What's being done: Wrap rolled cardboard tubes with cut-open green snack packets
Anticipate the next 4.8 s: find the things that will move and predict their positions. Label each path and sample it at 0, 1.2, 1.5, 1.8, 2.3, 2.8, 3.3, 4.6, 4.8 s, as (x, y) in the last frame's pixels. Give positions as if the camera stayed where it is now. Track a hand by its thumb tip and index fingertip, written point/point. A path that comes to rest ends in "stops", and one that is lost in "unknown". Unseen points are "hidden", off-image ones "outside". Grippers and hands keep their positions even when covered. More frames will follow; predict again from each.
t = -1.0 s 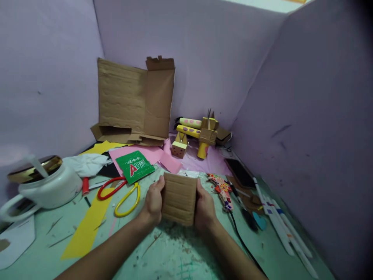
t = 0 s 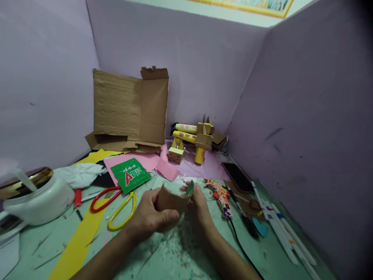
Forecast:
brown cardboard piece with green barcode-printed side: (174, 202) (175, 210) (177, 223) (183, 239) (184, 238) (185, 234) (185, 232) (192, 223) (189, 219)
left hand: (180, 213)/(175, 209) (170, 214)/(172, 217) (164, 242)/(167, 246) (172, 273)/(187, 268) (175, 269)/(188, 266) (172, 261)/(175, 265) (176, 250)/(178, 246) (181, 210)/(184, 215) (189, 201)/(189, 206)
right hand: (190, 183)/(188, 181) (186, 216)/(182, 214) (190, 245)/(187, 253) (202, 275)/outside (203, 271)/(188, 267) (195, 262)/(193, 257) (192, 250)/(194, 243) (190, 214)/(194, 204) (197, 207)/(199, 198)

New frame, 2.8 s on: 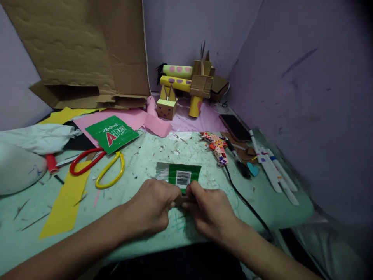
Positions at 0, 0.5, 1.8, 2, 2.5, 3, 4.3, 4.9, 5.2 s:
brown cardboard piece with green barcode-printed side: (179, 184) (179, 182) (186, 175) (181, 172) (177, 148) (184, 155) (184, 153) (181, 143) (180, 141)
left hand: (167, 206)/(170, 209) (170, 198)/(172, 195) (172, 163)/(176, 168) (181, 151)/(182, 157) (180, 128)/(176, 132) (184, 142)/(182, 143) (197, 120)/(195, 135) (171, 112)/(171, 128) (165, 111)/(165, 127)
right hand: (190, 204)/(188, 201) (187, 195)/(188, 190) (184, 165)/(188, 155) (192, 156)/(195, 147) (186, 116)/(188, 131) (189, 124)/(187, 137) (187, 127)/(186, 139) (190, 124)/(176, 122) (185, 129)/(178, 123)

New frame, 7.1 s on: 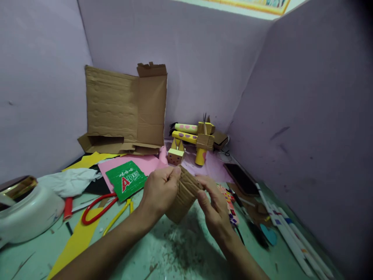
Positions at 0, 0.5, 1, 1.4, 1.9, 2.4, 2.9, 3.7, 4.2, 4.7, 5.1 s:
brown cardboard piece with green barcode-printed side: (183, 194) (189, 223) (183, 227) (193, 201) (205, 226) (197, 202) (198, 209) (203, 189) (192, 189) (186, 240) (187, 234)
left hand: (181, 170)/(174, 184) (206, 194)/(198, 203) (203, 207)/(193, 209) (196, 200)/(197, 193) (212, 228)/(214, 225) (200, 198)/(193, 203) (206, 211)/(202, 213) (196, 199)/(192, 195) (178, 200)/(181, 201) (171, 269)/(182, 260) (175, 255)/(181, 266)
right hand: (200, 191)/(194, 186) (209, 192)/(205, 208) (203, 197)/(201, 216) (217, 187)/(214, 203) (224, 193)/(216, 210) (222, 188)/(220, 206) (221, 190)/(217, 206) (228, 181)/(220, 193) (204, 201)/(206, 183) (213, 275)/(196, 264) (209, 271)/(202, 264)

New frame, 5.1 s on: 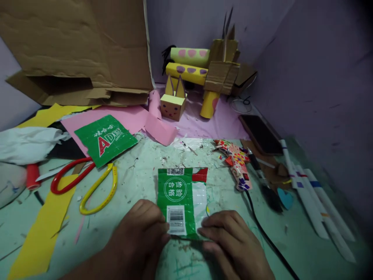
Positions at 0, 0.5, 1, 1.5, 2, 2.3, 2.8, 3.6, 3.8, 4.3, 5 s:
brown cardboard piece with green barcode-printed side: (182, 204) (183, 198) (182, 199) (182, 220) (186, 204) (185, 205) (184, 205) (186, 209) (186, 223) (203, 245) outside
left hand: (164, 233)/(172, 240) (166, 216)/(162, 233) (168, 216)/(162, 231) (166, 254)/(183, 245) (166, 200)/(166, 182) (157, 209)/(169, 198) unknown
right hand: (207, 241)/(199, 235) (202, 214)/(208, 216) (199, 230)/(198, 219) (209, 268)/(190, 243) (199, 210)/(202, 186) (209, 218)/(198, 195) (210, 207)/(194, 195) (209, 201)/(202, 204) (211, 211)/(199, 203) (218, 244)/(208, 231) outside/(202, 251)

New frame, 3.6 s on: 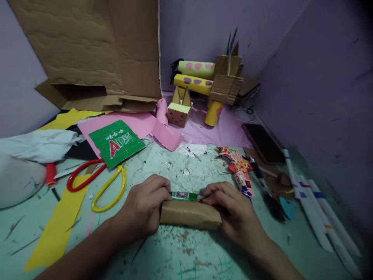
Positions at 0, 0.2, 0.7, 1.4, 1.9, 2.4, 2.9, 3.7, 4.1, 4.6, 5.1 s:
brown cardboard piece with green barcode-printed side: (190, 212) (190, 225) (206, 246) outside (189, 276) (192, 272) (186, 252) (174, 218) (183, 224) (188, 231) (184, 225)
left hand: (161, 200)/(171, 203) (160, 209)/(171, 215) (158, 228)/(175, 204) (150, 262)/(166, 265) (148, 253)/(169, 253) unknown
right hand: (213, 206)/(206, 208) (214, 216)/(203, 207) (220, 246)/(212, 233) outside/(206, 251) (218, 258)/(213, 245) (226, 248)/(217, 249) (230, 244)/(218, 243) (228, 228)/(218, 209) (212, 229)/(209, 232) (211, 230)/(196, 225) (213, 219)/(205, 222)

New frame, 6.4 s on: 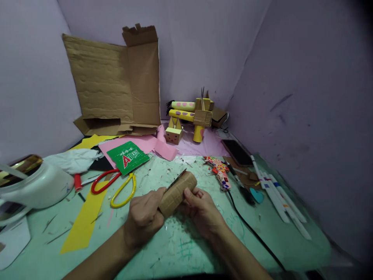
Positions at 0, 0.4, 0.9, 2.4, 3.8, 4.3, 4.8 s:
brown cardboard piece with green barcode-printed side: (177, 193) (180, 203) (182, 215) (177, 206) (193, 200) (183, 215) (182, 218)
left hand: (155, 205)/(168, 191) (158, 210)/(173, 196) (160, 217)/(176, 204) (165, 204)/(168, 201) (150, 194)/(160, 204) (159, 209)/(169, 210) (165, 216)/(174, 213)
right hand: (182, 191)/(179, 192) (191, 195)/(192, 176) (183, 214)/(185, 201) (193, 198)/(191, 190) (193, 194)/(193, 195) (195, 205)/(194, 198) (194, 206)/(192, 201)

